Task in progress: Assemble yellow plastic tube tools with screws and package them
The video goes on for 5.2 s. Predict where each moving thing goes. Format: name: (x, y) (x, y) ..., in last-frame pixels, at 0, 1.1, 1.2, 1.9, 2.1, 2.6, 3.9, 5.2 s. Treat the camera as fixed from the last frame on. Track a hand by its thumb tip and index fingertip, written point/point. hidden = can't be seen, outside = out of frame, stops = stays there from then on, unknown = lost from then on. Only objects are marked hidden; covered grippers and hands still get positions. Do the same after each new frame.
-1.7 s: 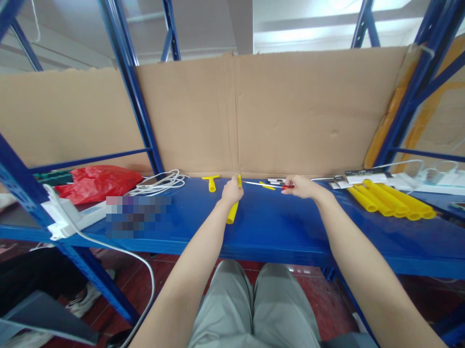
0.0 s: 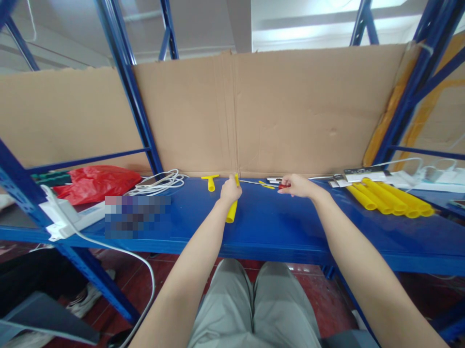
yellow plastic scraper with tube handle: (232, 205) (233, 205) (233, 205) (233, 205) (233, 205) (233, 205) (240, 201) (244, 198)
red-handled screwdriver: (274, 185) (274, 185) (274, 185) (274, 185) (274, 186) (274, 185) (294, 189) (296, 195)
left hand: (237, 187)/(236, 181) (237, 187)/(235, 181) (237, 187)/(235, 181) (237, 187)/(235, 180) (237, 187)/(235, 180) (238, 187)/(236, 180) (246, 193)/(243, 185) (246, 192)/(247, 186)
right hand: (279, 191)/(282, 190) (275, 190)/(282, 193) (276, 192)/(281, 189) (277, 188)/(285, 195) (277, 191)/(283, 193) (279, 190)/(281, 189) (296, 192)/(298, 192) (299, 199)/(302, 197)

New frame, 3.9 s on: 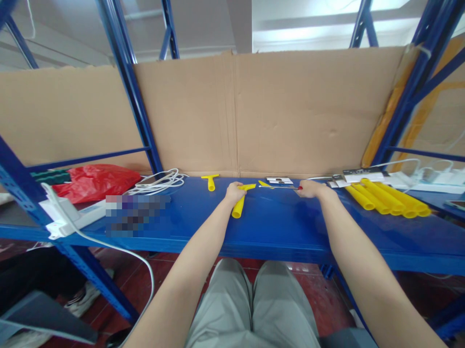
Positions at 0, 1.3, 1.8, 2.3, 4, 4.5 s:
left hand: (245, 193)/(243, 185) (246, 192)/(247, 186) (243, 187)/(246, 182) (242, 187)/(246, 181) (231, 181)/(236, 179) (233, 183)/(238, 181)

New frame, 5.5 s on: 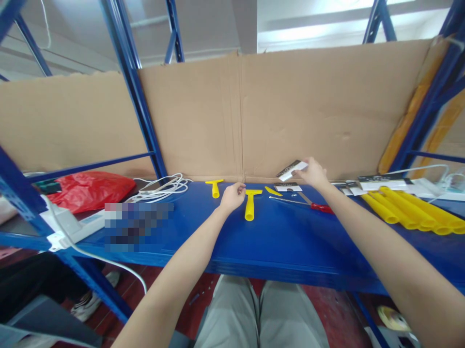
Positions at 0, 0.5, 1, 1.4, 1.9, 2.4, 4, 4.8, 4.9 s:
yellow plastic scraper with tube handle: (250, 203) (250, 203) (251, 202) (251, 204) (248, 203) (241, 185) (271, 190) (280, 209) (282, 210)
black and white packaging card: (292, 170) (294, 171) (279, 185) (274, 188) (281, 183) (272, 186) (261, 177) (266, 185) (267, 187)
left hand: (243, 190)/(245, 187) (252, 195)/(241, 190) (257, 198)/(250, 195) (251, 196)/(249, 195) (257, 195)/(252, 190) (240, 168)/(238, 163) (251, 174)/(252, 171) (253, 178)/(260, 180) (255, 176)/(262, 180)
right hand: (295, 170)/(300, 162) (299, 170)/(311, 164) (289, 186)/(294, 181) (283, 189)/(286, 185) (290, 187)/(297, 189) (284, 188)/(289, 190) (273, 179)/(276, 180) (278, 187)/(280, 185) (278, 186)/(280, 185)

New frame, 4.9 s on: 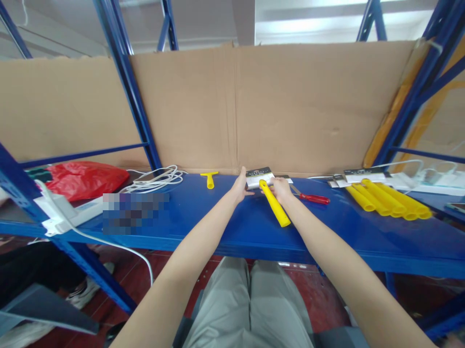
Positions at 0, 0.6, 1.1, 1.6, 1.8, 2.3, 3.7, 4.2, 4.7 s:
black and white packaging card: (259, 178) (255, 182) (253, 182) (251, 181) (251, 182) (253, 179) hidden hidden (362, 172)
left hand: (248, 168)/(255, 172) (249, 180)/(246, 174) (247, 181)/(243, 173) (244, 181)/(240, 171) (243, 180)/(238, 171) (242, 173)/(236, 171) (243, 178)/(239, 174) (249, 185)/(249, 178) (245, 192)/(245, 183)
right hand: (270, 178)/(272, 177) (254, 185)/(263, 176) (255, 195)/(256, 184) (255, 194)/(251, 190) stops

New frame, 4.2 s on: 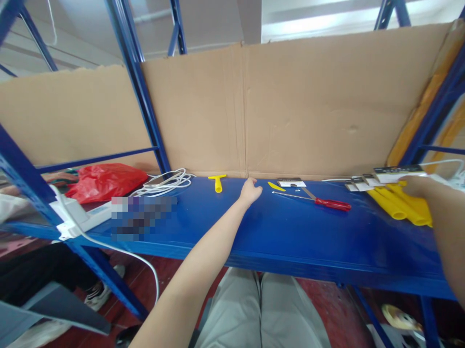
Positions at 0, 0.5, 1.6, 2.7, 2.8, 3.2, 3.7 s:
yellow T-shaped plastic scraper handle: (218, 183) (218, 183) (218, 183) hidden hidden (226, 188) (246, 193)
left hand: (259, 188)/(259, 181) (255, 196)/(254, 186) (197, 187)/(185, 179) unknown

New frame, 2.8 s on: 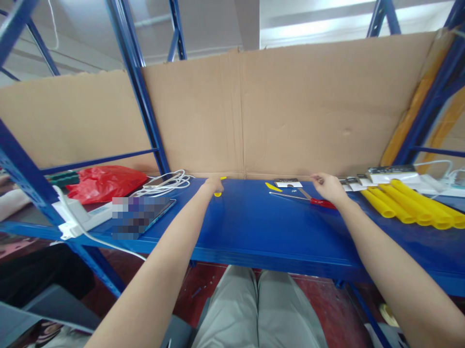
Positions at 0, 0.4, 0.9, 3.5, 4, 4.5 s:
yellow T-shaped plastic scraper handle: hidden (224, 188) (244, 193) (248, 196) stops
thin metal scraper blade: (305, 193) (305, 193) (305, 193) (305, 193) (308, 192) (295, 186)
right hand: (313, 180)/(308, 177) (313, 180)/(307, 179) (313, 182)/(307, 180) (306, 196)/(313, 194) (303, 191)/(310, 193) (295, 190)/(295, 185)

